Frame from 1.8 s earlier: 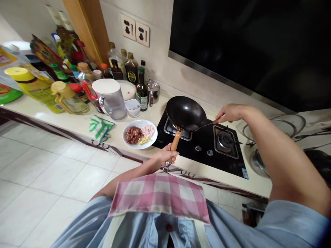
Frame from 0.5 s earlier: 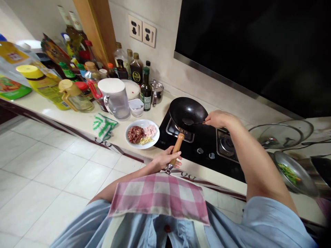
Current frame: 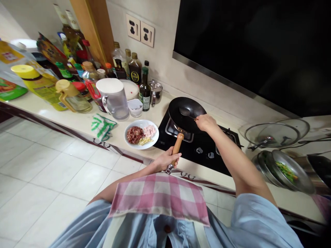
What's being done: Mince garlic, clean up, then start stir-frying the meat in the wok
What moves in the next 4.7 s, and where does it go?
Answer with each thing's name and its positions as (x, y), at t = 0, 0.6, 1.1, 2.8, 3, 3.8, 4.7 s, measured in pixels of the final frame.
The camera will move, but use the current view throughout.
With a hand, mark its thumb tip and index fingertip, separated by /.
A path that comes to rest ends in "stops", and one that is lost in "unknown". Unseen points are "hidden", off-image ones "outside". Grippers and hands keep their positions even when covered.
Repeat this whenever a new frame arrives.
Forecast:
metal spatula with wooden handle: (190, 116) (191, 120) (197, 127) (201, 127) (201, 127) (200, 127) (207, 126)
black wok with wooden handle: (187, 115) (188, 115) (188, 115) hidden hidden (177, 117) (183, 113)
right hand: (197, 121)/(197, 122) (199, 124)/(198, 126) (205, 130)/(205, 132) (199, 152)/(202, 150) (199, 151)/(202, 151) (208, 139)/(204, 143) (216, 129)/(216, 126)

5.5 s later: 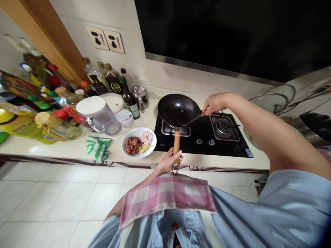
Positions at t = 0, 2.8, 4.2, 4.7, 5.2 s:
metal spatula with wooden handle: (196, 118) (194, 110) (198, 121) (200, 119) (198, 123)
clear oil dispenser with yellow lid: (58, 127) (58, 127) (58, 127) (49, 127) (23, 143)
left hand: (184, 150)/(179, 151) (178, 146)/(178, 148) (55, 140)/(44, 142) (41, 127)/(37, 136) (5, 155)/(1, 163)
right hand: (202, 107)/(206, 109) (203, 111)/(201, 110) (200, 138)/(198, 139) (202, 139)/(198, 138) (202, 141)/(198, 140)

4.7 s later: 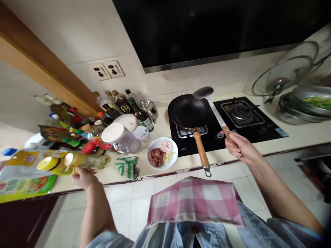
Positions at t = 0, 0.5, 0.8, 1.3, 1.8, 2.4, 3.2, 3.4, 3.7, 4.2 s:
metal spatula with wooden handle: (216, 114) (217, 118) (220, 117) (237, 121) (242, 119) (240, 123) (234, 124) (234, 124) (235, 125) (237, 126)
clear oil dispenser with yellow lid: (87, 162) (76, 184) (135, 156) (167, 129) (174, 125) (176, 124) (172, 128) (170, 121) (169, 115) (175, 126)
left hand: (81, 163)/(80, 172) (69, 198)/(67, 206) (129, 156)/(118, 165) (169, 122)/(155, 109) (177, 116)/(168, 109) (178, 114)/(173, 109) (174, 118)/(174, 112) (174, 111)/(172, 106) (174, 103)/(172, 97) (179, 116)/(178, 109)
right hand: (228, 135)/(222, 134) (229, 136)/(223, 135) (233, 137)/(225, 136) (252, 143)/(242, 141) (260, 145)/(250, 143) (257, 147)/(247, 146) (252, 147)/(244, 147) (252, 147)/(242, 145) (254, 148)/(243, 146) (256, 150)/(244, 147)

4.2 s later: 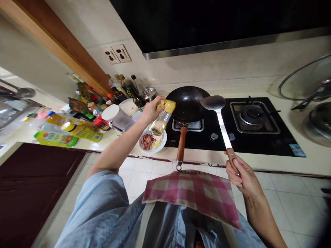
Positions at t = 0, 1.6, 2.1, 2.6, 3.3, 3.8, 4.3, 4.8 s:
metal spatula with wooden handle: (223, 130) hidden (208, 126) (208, 122) (219, 126) (236, 136) (234, 137) (231, 136)
clear oil dispenser with yellow lid: (162, 117) (90, 147) (95, 135) (99, 135) stops
left hand: (163, 108)/(165, 101) (78, 150)/(70, 153) (113, 127)/(110, 128) unknown

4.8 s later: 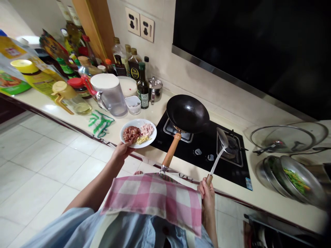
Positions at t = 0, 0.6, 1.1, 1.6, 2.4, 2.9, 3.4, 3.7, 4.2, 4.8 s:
metal spatula with wooden handle: (218, 158) (207, 137) (199, 127) (205, 122) (201, 119) (199, 121) (197, 122) (198, 117) (201, 127) (206, 126)
white plate of meat and garlic: (138, 134) (149, 113) (167, 111) (169, 110) (171, 112) (148, 116) (128, 136) (129, 130) (130, 128) (128, 128)
pale pork fat pieces: (147, 130) (161, 111) (175, 109) (187, 107) (183, 115) (181, 120) stops
left hand: (134, 143)/(133, 138) (140, 122)/(140, 115) (162, 115)/(161, 108) (162, 116)/(163, 108) (163, 116)/(164, 109) (140, 125)/(141, 116) (126, 147)/(123, 139) (126, 142)/(124, 134) (129, 138)/(127, 132) (132, 145)/(131, 150)
right hand: (203, 179)/(201, 182) (214, 165)/(212, 167) (219, 146)/(222, 150) (227, 139)/(228, 137) (219, 136)/(222, 138) unknown

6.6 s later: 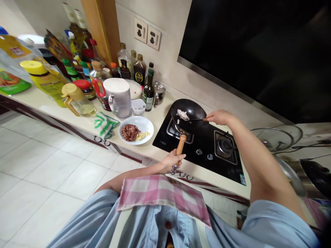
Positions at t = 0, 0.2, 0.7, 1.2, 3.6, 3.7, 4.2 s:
metal spatula with wooden handle: (197, 120) (195, 125) (204, 129) (199, 132) (195, 133) (194, 133) (204, 127)
pale pork fat pieces: (183, 115) (182, 115) (185, 120) (187, 125) (178, 119) (178, 119) (184, 117)
right hand: (207, 121)/(206, 123) (205, 125)/(205, 126) (214, 139)/(212, 141) (209, 142)/(206, 142) (207, 141)/(199, 146) (205, 141)/(198, 145) (215, 136)/(214, 135)

